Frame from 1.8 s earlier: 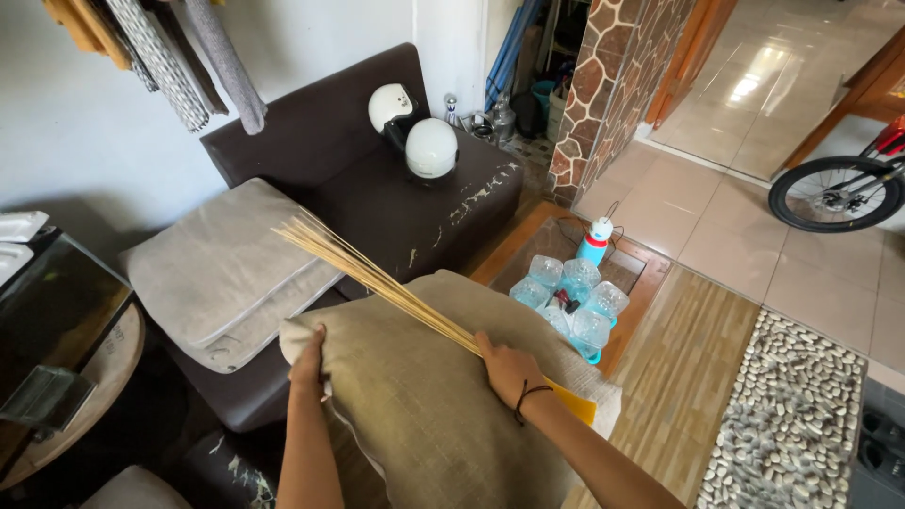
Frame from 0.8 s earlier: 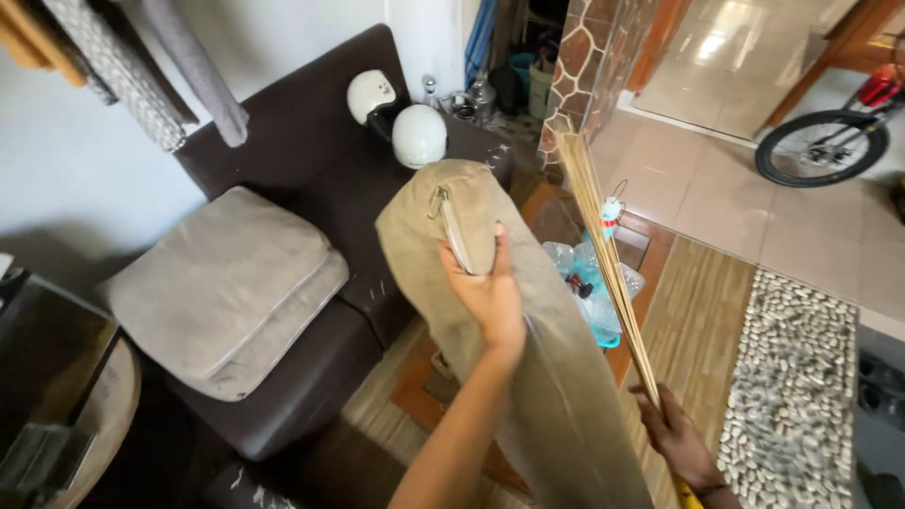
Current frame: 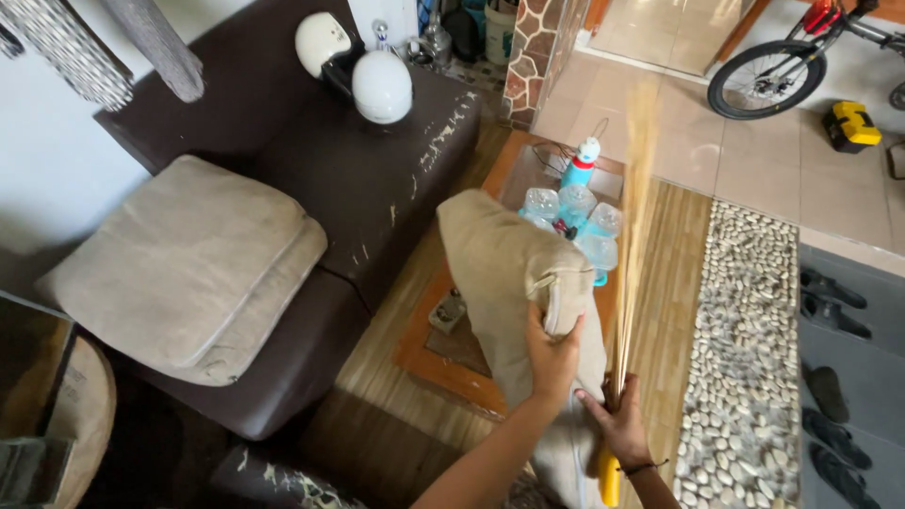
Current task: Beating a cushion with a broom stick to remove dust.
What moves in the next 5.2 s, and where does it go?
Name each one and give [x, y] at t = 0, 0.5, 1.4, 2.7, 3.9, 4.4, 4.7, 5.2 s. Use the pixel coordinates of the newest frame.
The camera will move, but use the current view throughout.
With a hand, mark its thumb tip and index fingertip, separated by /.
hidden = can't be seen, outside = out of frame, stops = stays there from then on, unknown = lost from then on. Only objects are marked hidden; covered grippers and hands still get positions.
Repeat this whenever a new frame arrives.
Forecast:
beige zippered cushion: [526, 325] [550, 340] [585, 381] [541, 355] [553, 335] [581, 342] [563, 326] [559, 329]
stick broom with yellow handle: [626, 297] [597, 294] [640, 240] hidden [633, 269] [714, 268] [685, 283] [646, 302]
left hand: [579, 314]/[556, 296] [585, 322]/[557, 308] [558, 358]/[524, 352] [536, 316]/[512, 321] [569, 311]/[547, 263] [596, 342]/[594, 283] [597, 350]/[596, 299] [582, 341]/[583, 290]
right hand: [579, 395]/[606, 381] [610, 379]/[617, 351] [667, 353]/[654, 344] [620, 384]/[619, 374] [613, 350]/[623, 347] [726, 369]/[704, 359] unknown

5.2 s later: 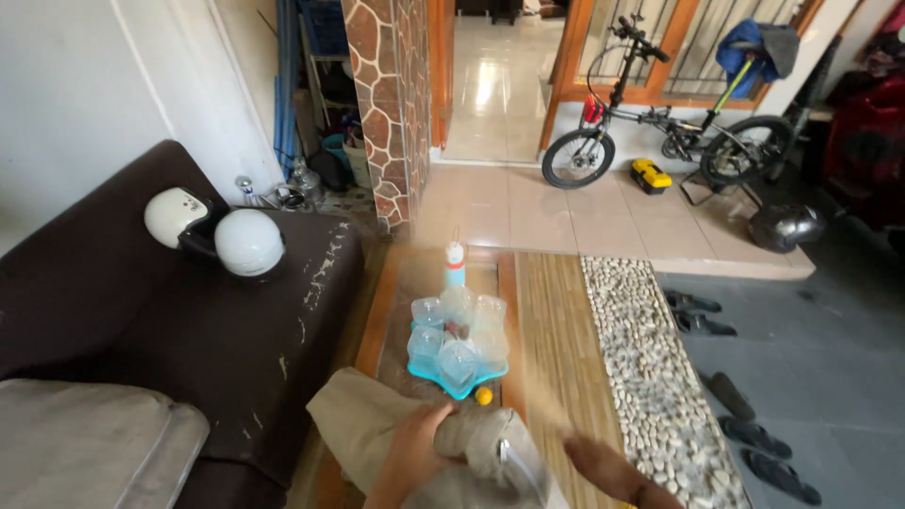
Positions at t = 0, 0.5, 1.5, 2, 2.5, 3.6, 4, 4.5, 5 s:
beige zippered cushion: [438, 455] [422, 466] [403, 468] [423, 478] [421, 487] [427, 490] [422, 483] [423, 486] [424, 472]
stick broom with yellow handle: [530, 382] [540, 328] [548, 395] [585, 366] [542, 359] [494, 346] [497, 371] [538, 438] [543, 442]
left hand: [464, 460]/[452, 405] [458, 472]/[444, 412] [443, 490]/[430, 429] [440, 495]/[427, 434] [435, 484]/[424, 428] [416, 441]/[405, 385] [410, 432]/[400, 379] stops
right hand: [603, 436]/[588, 424] [568, 423]/[556, 433] [540, 452]/[524, 475] [602, 461]/[591, 456] [560, 427]/[556, 427] [546, 423]/[545, 413] [545, 400]/[547, 391] [573, 451]/[573, 445] [572, 448]/[569, 439]

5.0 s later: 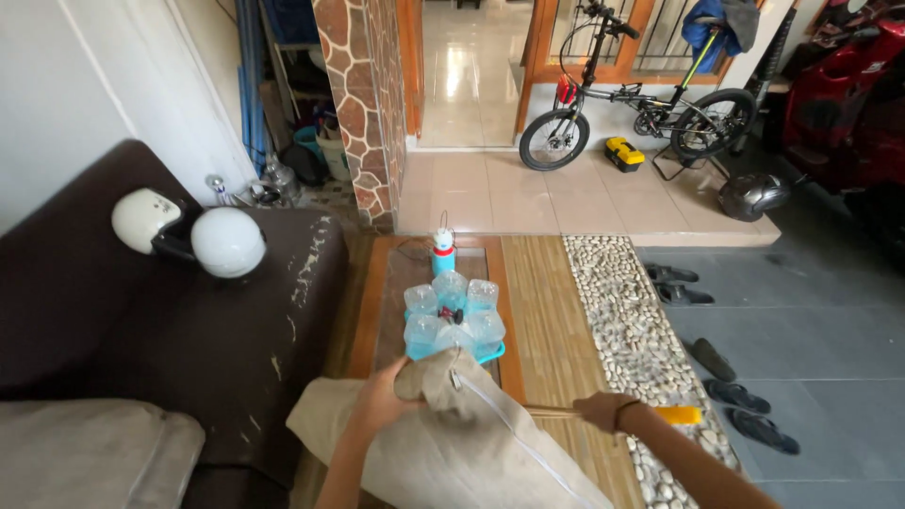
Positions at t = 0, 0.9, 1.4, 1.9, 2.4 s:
beige zippered cushion: [445, 445] [435, 422] [438, 403] [456, 403] [491, 386]
stick broom with yellow handle: [549, 411] [563, 344] [564, 292] [561, 299] [612, 340]
left hand: [426, 406]/[407, 357] [436, 402]/[418, 357] [444, 401]/[422, 353] [467, 416]/[445, 361] [515, 375]/[507, 326]
right hand: [577, 414]/[573, 406] [585, 392]/[578, 390] [597, 361]/[598, 344] [614, 362]/[611, 342] [652, 372]/[648, 357]

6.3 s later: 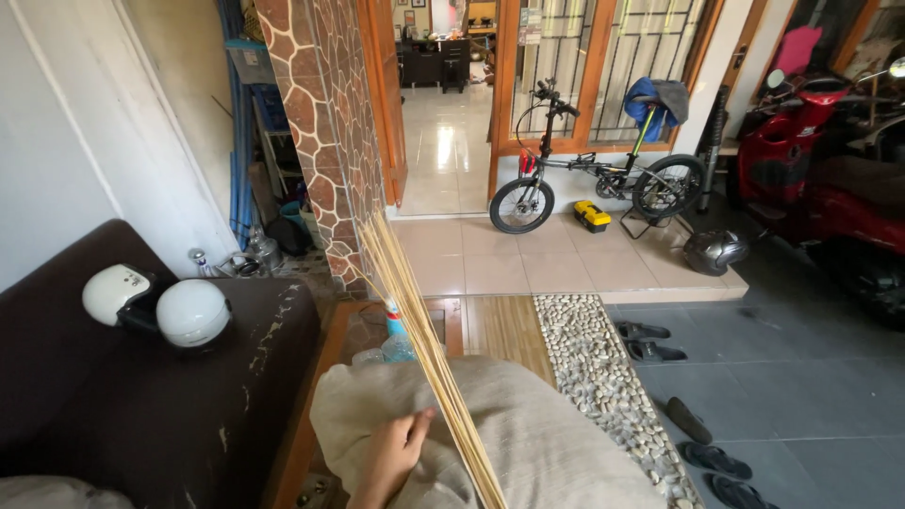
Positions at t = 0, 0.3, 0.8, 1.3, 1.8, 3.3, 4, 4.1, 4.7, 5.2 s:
beige zippered cushion: [474, 438] [450, 430] [445, 449] [444, 456] [446, 460] [435, 460] [446, 467] [441, 462] stops
stick broom with yellow handle: hidden [550, 351] [564, 409] [568, 427] [576, 438] [549, 452] [554, 421] [550, 403] [557, 409] [570, 438]
left hand: [431, 417]/[428, 435] [468, 427]/[450, 448] [442, 457]/[421, 470] [456, 457]/[433, 469] [453, 456]/[431, 469] [454, 461]/[428, 478] [449, 465]/[428, 480] stops

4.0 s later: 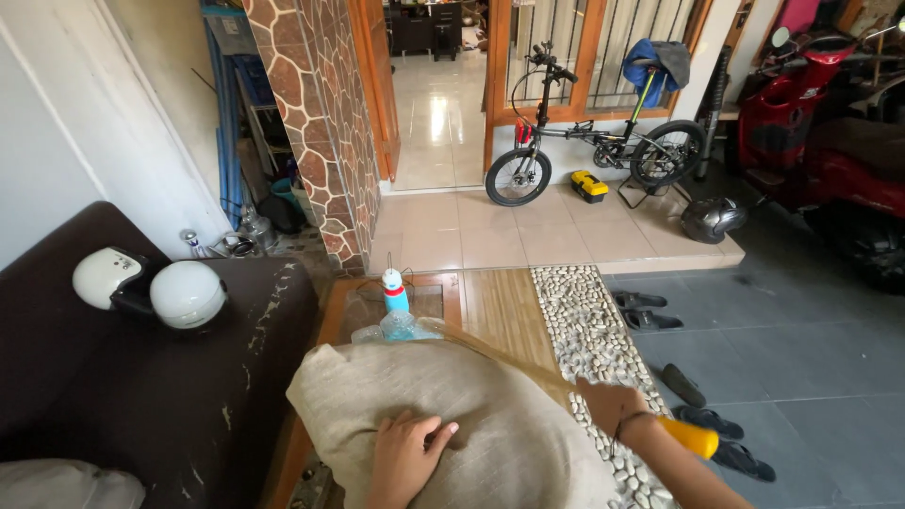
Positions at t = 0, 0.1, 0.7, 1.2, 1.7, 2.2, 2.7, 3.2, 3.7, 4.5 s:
stick broom with yellow handle: [554, 380] [552, 363] [558, 369] [570, 396] [569, 375] [580, 391] [475, 376] [484, 384] [498, 324] [555, 404]
left hand: [453, 425]/[431, 440] [453, 423]/[432, 440] [451, 426]/[429, 441] [450, 428]/[427, 444] [443, 410]/[421, 425] [410, 418]/[387, 388] [393, 413]/[378, 411] [387, 354]/[354, 348] [380, 364]/[357, 364] [370, 377]/[347, 372]
right hand: [591, 400]/[578, 384] [588, 379]/[577, 362] [599, 402]/[590, 374] [602, 427]/[600, 409] [598, 392]/[594, 380] [612, 407]/[607, 392] [545, 419]/[535, 398] [546, 435]/[539, 417] [549, 386]/[549, 364] [607, 452]/[594, 417]

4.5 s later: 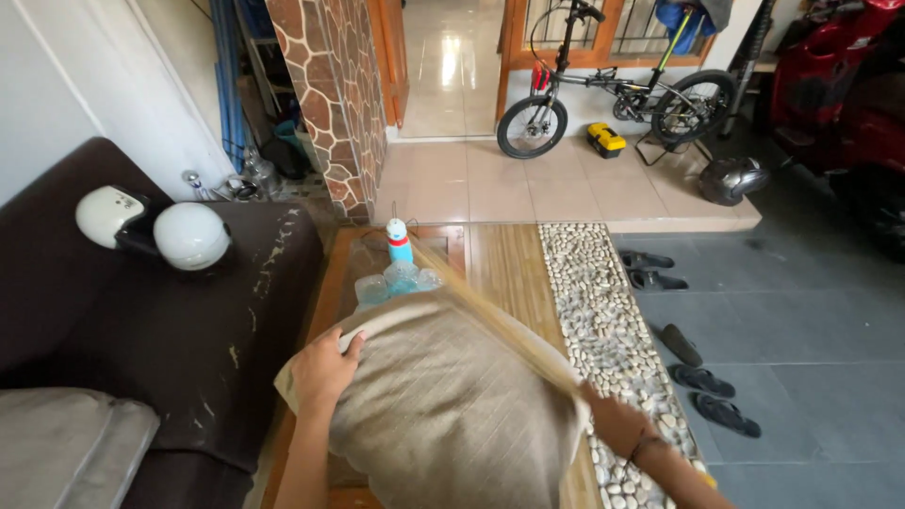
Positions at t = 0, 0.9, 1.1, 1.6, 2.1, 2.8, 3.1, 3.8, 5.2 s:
beige zippered cushion: [441, 400] [457, 409] [454, 414] [454, 406] [454, 408] [455, 424] [453, 423] [448, 418] [448, 410]
stick broom with yellow handle: [552, 368] [524, 309] [585, 363] [534, 349] [532, 310] [575, 352] [530, 282] [553, 365] [518, 307]
left hand: [363, 335]/[340, 328] [381, 377]/[358, 394] [388, 376]/[369, 393] [401, 382]/[381, 399] [395, 380]/[373, 397] [370, 381]/[351, 394] [361, 381]/[340, 383] [355, 382]/[336, 401] [360, 381]/[342, 393]
right hand: [600, 417]/[589, 383] [588, 361]/[582, 369] [618, 385]/[608, 368] [573, 351]/[552, 322] [567, 341]/[544, 310] [606, 367]/[580, 344] [587, 342]/[569, 309] [583, 378]/[559, 348] [579, 365]/[560, 323]

